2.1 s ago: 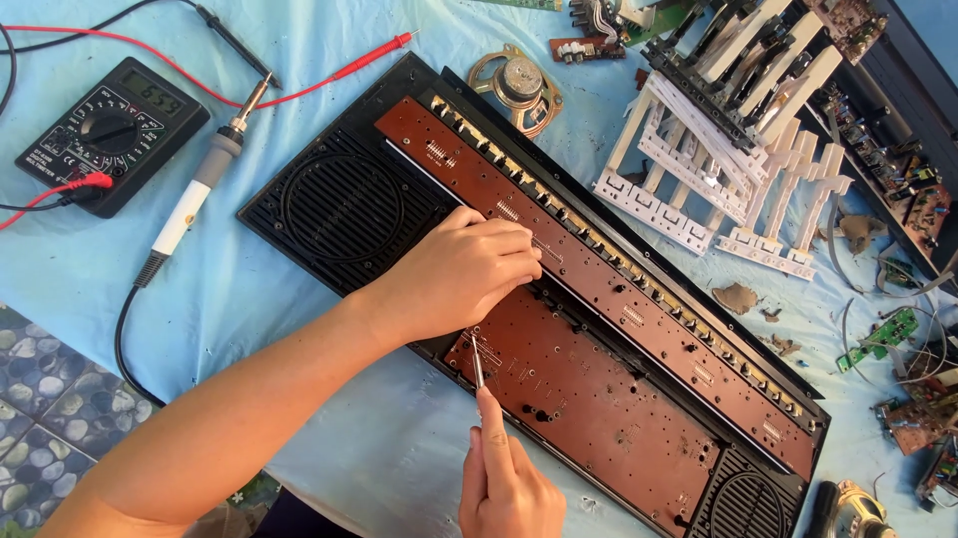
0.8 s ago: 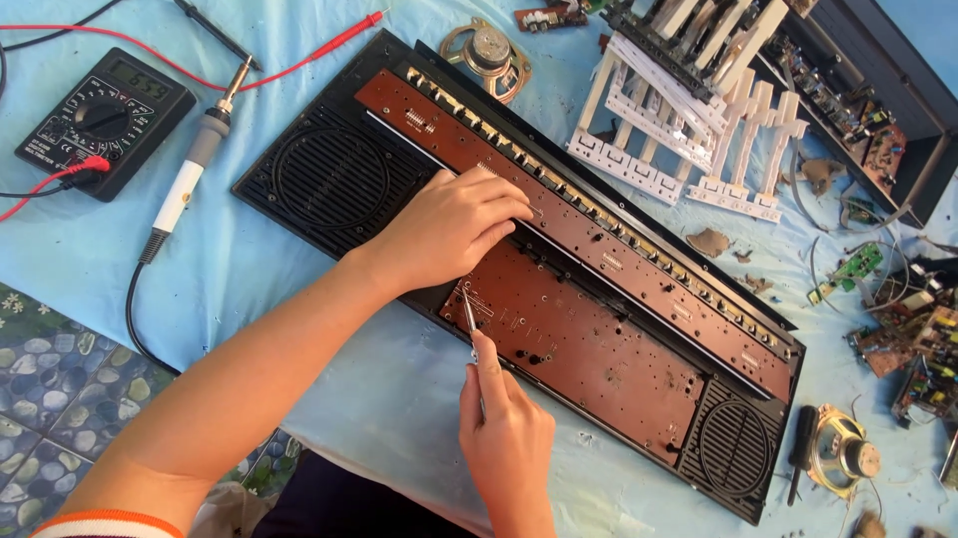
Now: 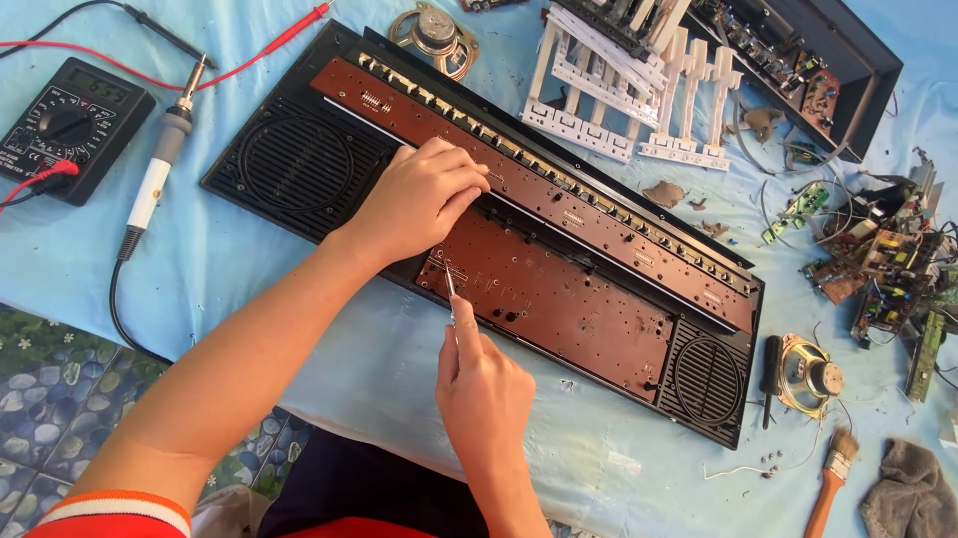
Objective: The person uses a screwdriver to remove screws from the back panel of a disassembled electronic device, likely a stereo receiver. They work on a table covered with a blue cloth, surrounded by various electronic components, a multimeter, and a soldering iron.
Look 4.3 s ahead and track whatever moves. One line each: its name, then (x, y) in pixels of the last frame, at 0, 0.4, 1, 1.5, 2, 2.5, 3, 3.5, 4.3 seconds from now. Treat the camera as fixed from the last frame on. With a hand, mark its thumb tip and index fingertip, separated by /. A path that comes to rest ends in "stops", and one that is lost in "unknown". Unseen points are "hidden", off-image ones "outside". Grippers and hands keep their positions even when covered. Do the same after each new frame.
clear-handled tester screwdriver: (454, 317) (457, 313) (442, 293) stops
right hand: (456, 333)/(458, 304) (459, 323)/(456, 303) (435, 329)/(444, 287) (430, 333)/(441, 286) (439, 364)/(436, 290) (444, 359)/(440, 289) (442, 354)/(440, 290) (437, 354)/(439, 289) (434, 352)/(440, 291)

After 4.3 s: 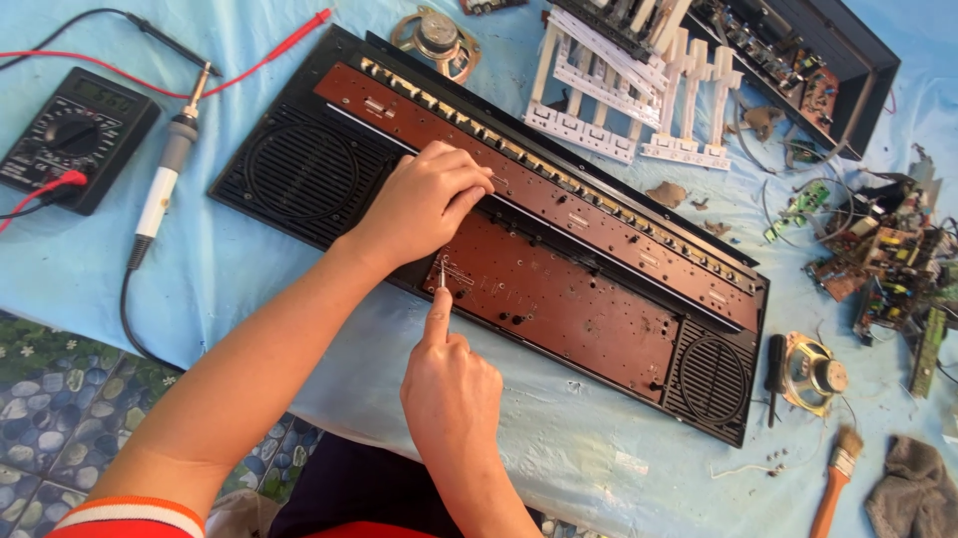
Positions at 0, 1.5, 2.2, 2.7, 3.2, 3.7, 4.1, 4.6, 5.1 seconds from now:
clear-handled tester screwdriver: (443, 299) (440, 293) (445, 298) (447, 292) (539, 290) (521, 235) (483, 213) stops
left hand: (486, 190)/(487, 195) (485, 188)/(494, 193) (489, 191)/(492, 194) (485, 190)/(490, 194) (484, 188)/(490, 192) (487, 184)/(484, 191) (474, 154)/(465, 152) (472, 179)/(471, 160) (470, 171)/(468, 159)
right hand: (442, 356)/(447, 295) (447, 364)/(449, 289) (440, 357)/(453, 295) (434, 339)/(454, 286) (545, 298)/(544, 292) (584, 145)/(546, 163) (522, 136)/(512, 133) (513, 137)/(492, 139) (506, 139)/(494, 141)

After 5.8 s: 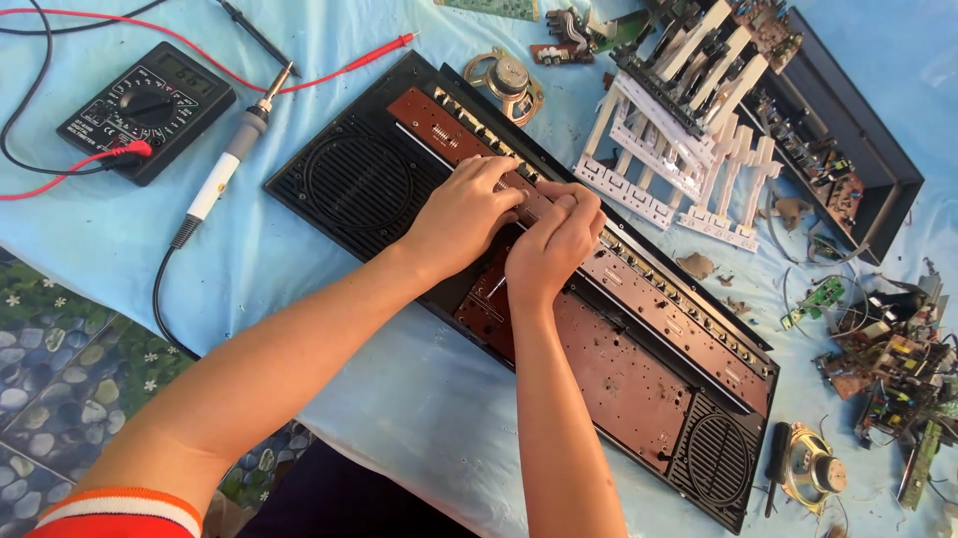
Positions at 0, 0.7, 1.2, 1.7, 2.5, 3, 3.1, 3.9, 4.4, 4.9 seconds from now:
clear-handled tester screwdriver: (524, 260) (525, 260) (515, 253) (518, 246) (518, 264) (513, 253) (514, 250) (488, 369) (478, 363) (473, 362)
right hand: (572, 200)/(552, 195) (583, 214)/(565, 202) (554, 198)/(546, 195) (549, 195)/(541, 191) (570, 215)/(543, 236) (536, 204)/(521, 230) (535, 206)/(529, 195) (478, 370)/(485, 360) (465, 363)/(471, 358) (461, 359)/(464, 355)

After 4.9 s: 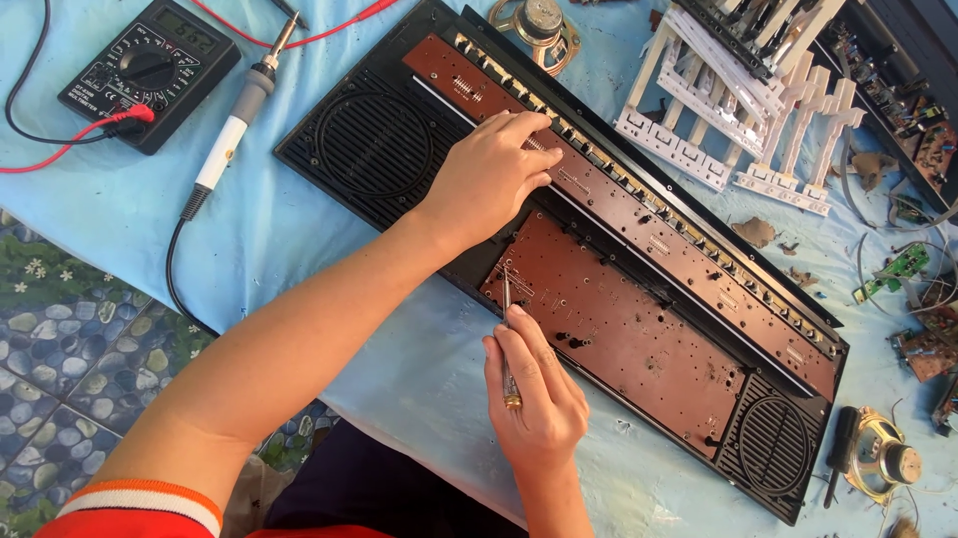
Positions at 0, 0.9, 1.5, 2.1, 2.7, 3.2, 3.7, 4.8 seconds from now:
clear-handled tester screwdriver: (507, 341) (497, 339) (488, 331) (497, 337) (496, 336) (496, 340) (495, 335) (504, 340)
right hand: (494, 337)/(498, 333) (476, 342)/(488, 326) (466, 353)/(484, 319) (495, 363)/(491, 330) (485, 360)/(489, 325) (496, 359)/(486, 329) (494, 358)/(482, 331) (522, 374)/(484, 342)

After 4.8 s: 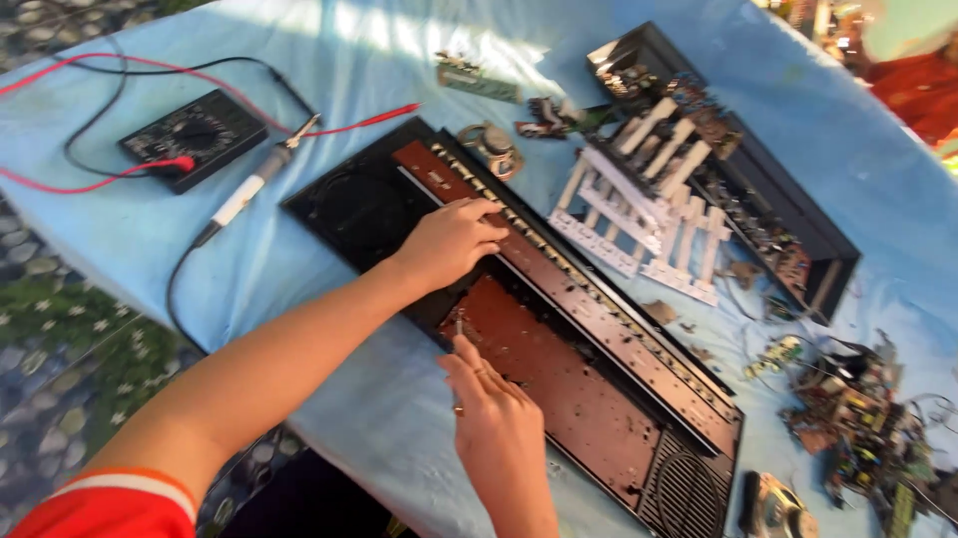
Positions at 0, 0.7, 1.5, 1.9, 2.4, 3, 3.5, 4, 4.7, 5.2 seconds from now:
clear-handled tester screwdriver: (460, 365) (473, 366) (509, 265) (504, 264) (498, 265) (497, 261) (505, 271) (498, 267) stops
right hand: (473, 398)/(443, 364) (472, 389)/(457, 370) (523, 246)/(549, 215) (519, 242)/(538, 213) (504, 237)/(525, 215) (498, 237)/(529, 214) (506, 243)/(541, 230) (501, 240)/(528, 226) (501, 245)/(529, 223) (498, 244)/(535, 208)

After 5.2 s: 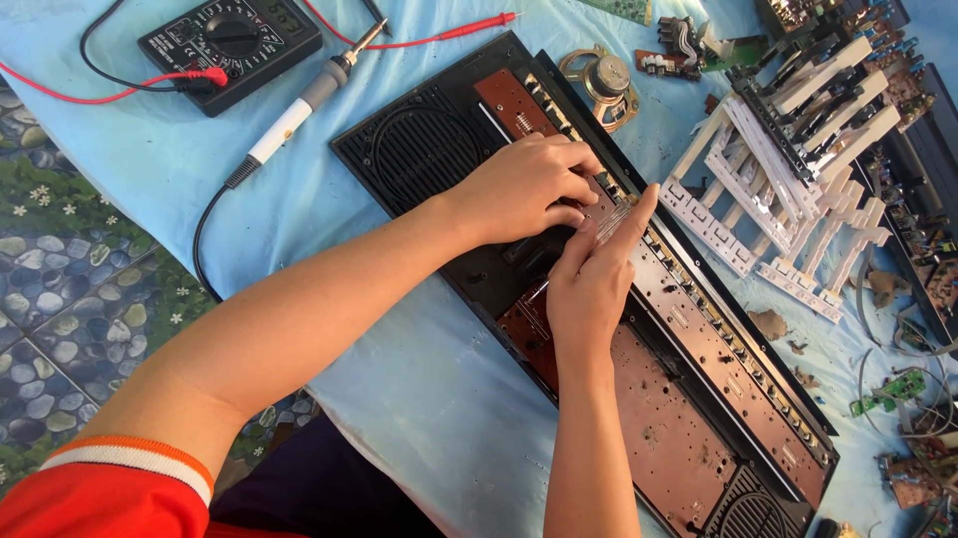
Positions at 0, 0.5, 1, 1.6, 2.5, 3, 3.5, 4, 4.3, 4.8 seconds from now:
clear-handled tester screwdriver: (584, 251) (600, 272) (519, 381) (505, 368) (507, 367) (519, 374) (546, 377) (570, 368) (600, 380) (634, 399)
right hand: (589, 226)/(650, 185) (620, 259)/(662, 220) (504, 402)/(509, 388) (492, 377)/(491, 371) (502, 383)/(496, 376) (490, 373)/(508, 366) (523, 379)/(540, 358) (576, 379)/(577, 361) (603, 397)/(610, 377) (644, 432)/(644, 409)

